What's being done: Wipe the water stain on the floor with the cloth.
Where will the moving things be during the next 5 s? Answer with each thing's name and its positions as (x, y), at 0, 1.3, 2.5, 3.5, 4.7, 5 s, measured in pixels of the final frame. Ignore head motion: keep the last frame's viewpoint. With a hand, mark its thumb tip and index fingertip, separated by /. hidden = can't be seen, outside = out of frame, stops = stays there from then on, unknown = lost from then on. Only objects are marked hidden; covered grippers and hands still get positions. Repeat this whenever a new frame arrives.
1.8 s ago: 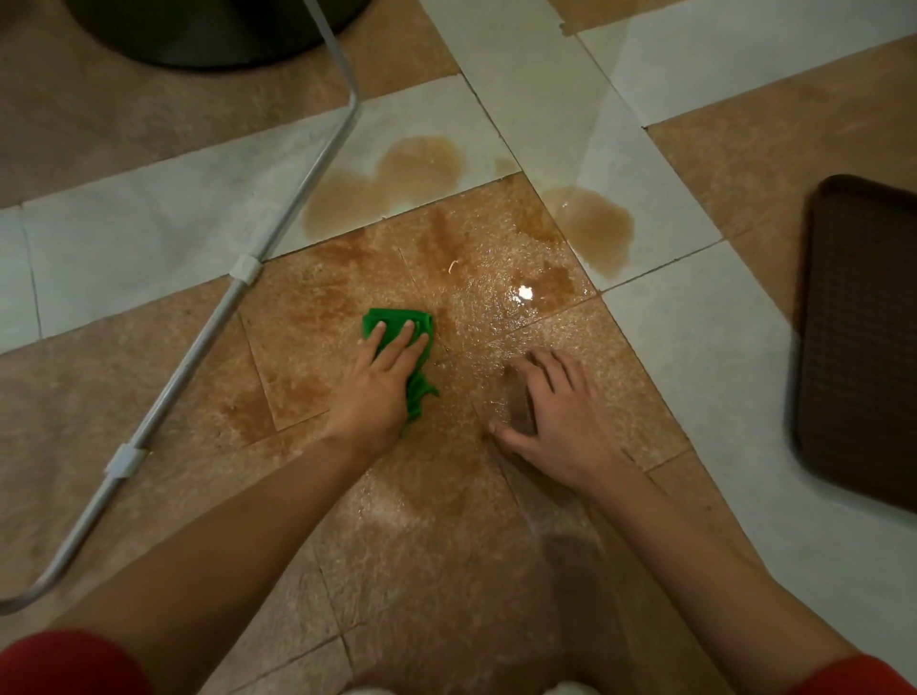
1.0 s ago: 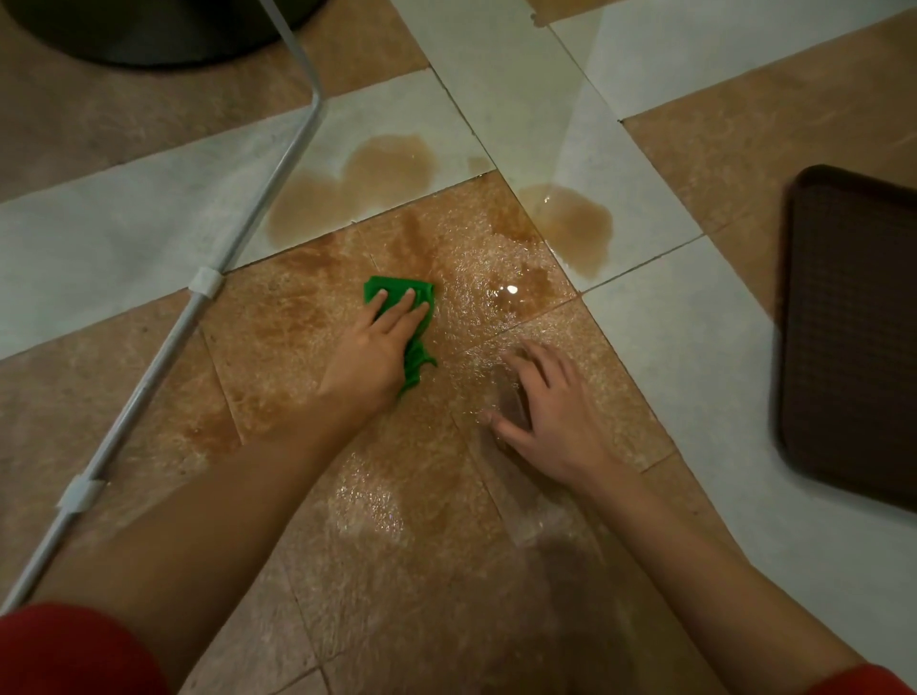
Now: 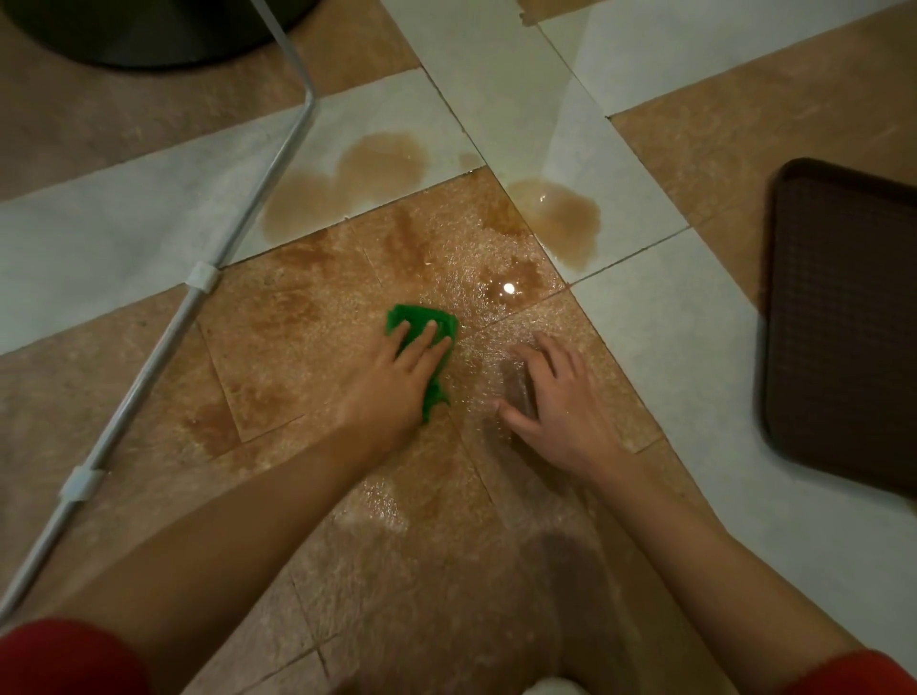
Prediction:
green cloth: (421, 355) (441, 398) (388, 390) (458, 394) (559, 387) (582, 422)
left hand: (438, 395)/(448, 327) (453, 418)/(468, 372) (389, 419)/(409, 384) (469, 413)/(483, 387) (584, 405)/(597, 376) (619, 450)/(639, 415)
right hand: (491, 396)/(512, 335) (494, 421)/(511, 352) (466, 411)/(482, 349) (526, 413)/(545, 358) (632, 415)/(636, 377) (660, 404)/(645, 376)

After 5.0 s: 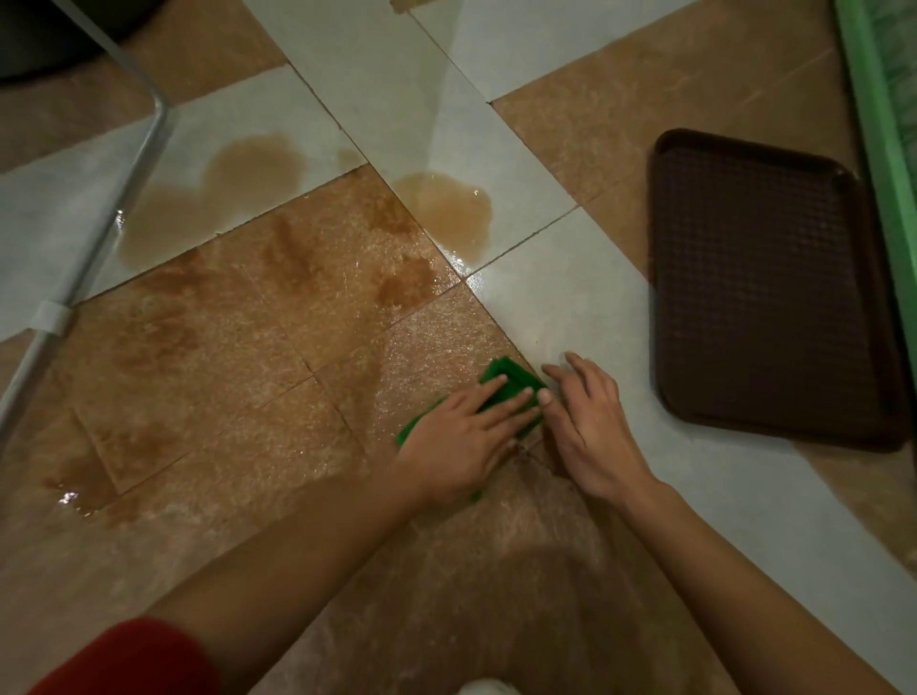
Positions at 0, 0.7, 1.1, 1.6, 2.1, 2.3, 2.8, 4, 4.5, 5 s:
green cloth: (484, 416) (372, 380) (308, 415) (261, 418) (248, 438) (233, 453) (205, 448) (144, 481) (123, 463) (104, 442)
left hand: (521, 439)/(539, 400) (393, 396)/(403, 360) (326, 433)/(335, 387) (277, 432)/(282, 380) (265, 452)/(273, 398) (209, 451)/(225, 398) (82, 502)/(79, 456) (3, 507)/outside (5, 494)/outside outside
right hand: (547, 389)/(542, 360) (451, 397)/(455, 355) (390, 415)/(397, 364) (392, 426)/(399, 374) (326, 436)/(342, 383) (253, 458)/(271, 403) (149, 479)/(169, 381) (107, 520)/(90, 438) (82, 495)/(74, 419) (70, 471)/(53, 406)

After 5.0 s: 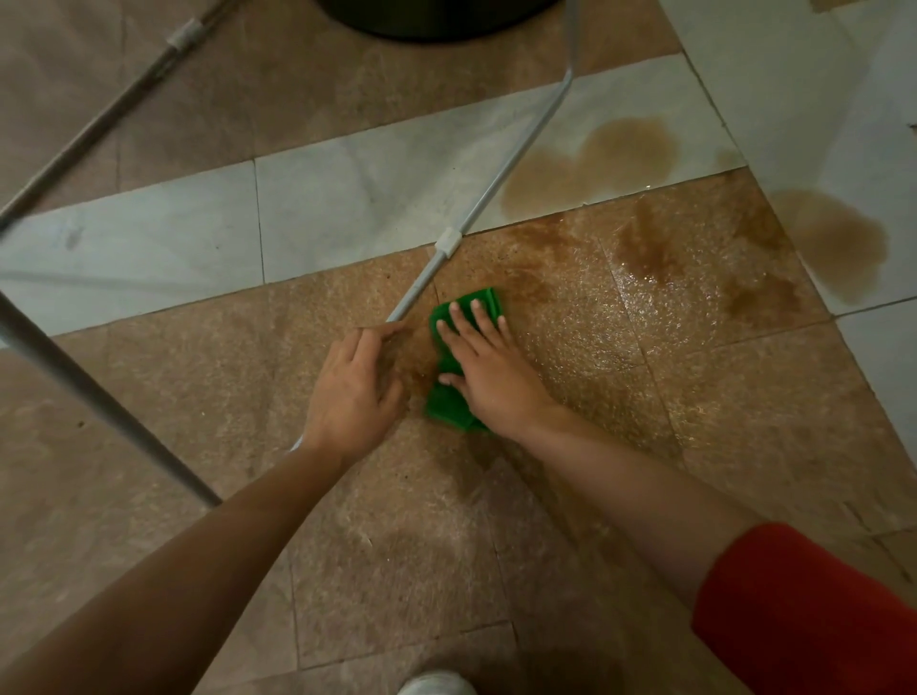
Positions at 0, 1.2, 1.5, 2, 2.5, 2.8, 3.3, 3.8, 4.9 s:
green cloth: (464, 358) (442, 368) (430, 413) (437, 387) (458, 361) (468, 345) (444, 340) (464, 311) (442, 360)
left hand: (393, 374)/(398, 323) (392, 365)/(397, 321) (392, 363)/(401, 318) (396, 364)/(404, 323) (404, 368)/(407, 326) (402, 366)/(404, 319) (387, 357)/(398, 314) (410, 347)/(420, 309) (413, 334)/(424, 300)
right hand: (439, 373)/(437, 315) (439, 385)/(406, 341) (414, 430)/(387, 390) (422, 389)/(410, 348) (444, 357)/(437, 316) (447, 352)/(450, 301) (420, 343)/(428, 294) (448, 310)/(454, 262) (431, 375)/(415, 333)

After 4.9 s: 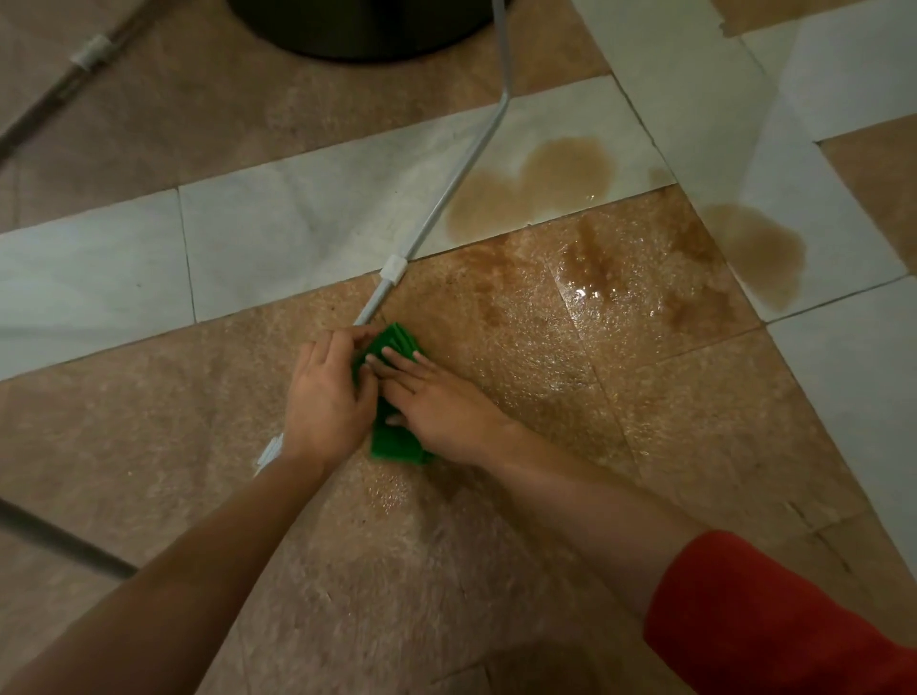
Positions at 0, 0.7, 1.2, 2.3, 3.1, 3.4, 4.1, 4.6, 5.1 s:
green cloth: (394, 393) (498, 336) (503, 329) (452, 342) (504, 364) (523, 377) (594, 384) (600, 376) (568, 346)
left hand: (360, 369)/(370, 333) (447, 365)/(441, 332) (455, 350)/(441, 328) (408, 355)/(403, 316) (439, 362)/(438, 327) (458, 363)/(457, 327) (496, 386)/(497, 351) (548, 373)/(547, 339) (533, 345)/(522, 311)
right hand: (383, 410)/(363, 366) (481, 340)/(487, 287) (489, 335)/(487, 280) (439, 357)/(428, 292) (506, 380)/(485, 321) (521, 398)/(506, 332) (593, 397)/(589, 327) (594, 386)/(588, 322) (566, 349)/(543, 290)

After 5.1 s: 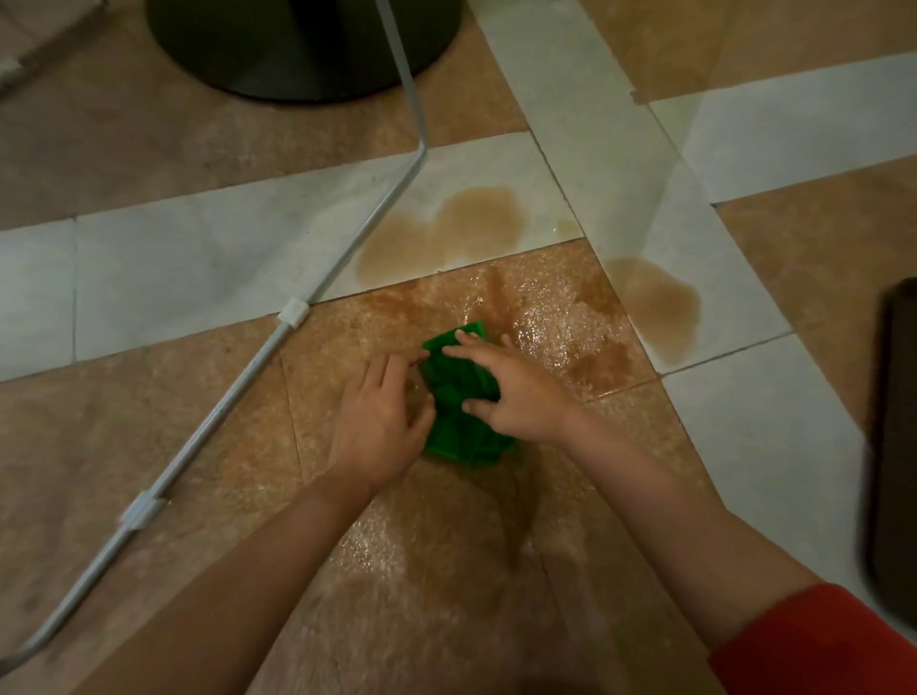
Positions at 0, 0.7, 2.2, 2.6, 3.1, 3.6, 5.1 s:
green cloth: (464, 397) (426, 345) (440, 314) (445, 312) (439, 320) (422, 332) (432, 340)
left hand: (428, 396)/(419, 361) (449, 339)/(425, 294) (461, 308)/(454, 264) (465, 304)/(457, 261) (460, 317)/(458, 271) (438, 331)/(436, 286) (451, 338)/(452, 292)
right hand: (462, 400)/(442, 340) (482, 350)/(493, 298) (485, 326)/(505, 281) (495, 336)/(512, 291) (478, 332)/(498, 287) (477, 331)/(499, 284) (498, 356)/(514, 311)

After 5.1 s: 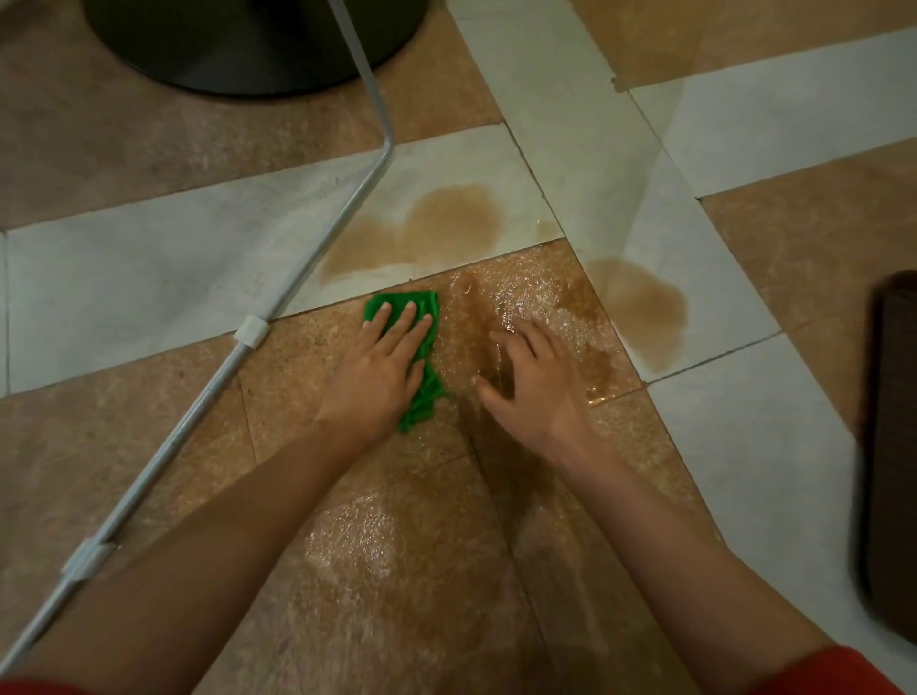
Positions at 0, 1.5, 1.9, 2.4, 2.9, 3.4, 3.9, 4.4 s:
green cloth: (403, 355) (476, 309) (484, 315) (471, 344) (463, 369) (483, 394) (491, 388) (511, 388)
left hand: (423, 353)/(422, 303) (494, 309)/(502, 262) (502, 315)/(513, 272) (484, 353)/(497, 313) (477, 379)/(492, 333) (488, 411)/(502, 377) (497, 404)/(511, 368) (523, 400)/(537, 357)
right hand: (472, 372)/(490, 322) (522, 349)/(552, 306) (528, 356)/(557, 311) (513, 355)/(541, 309) (529, 345)/(540, 315) (567, 339)/(574, 313) (565, 368)/(584, 322) (595, 375)/(614, 329)

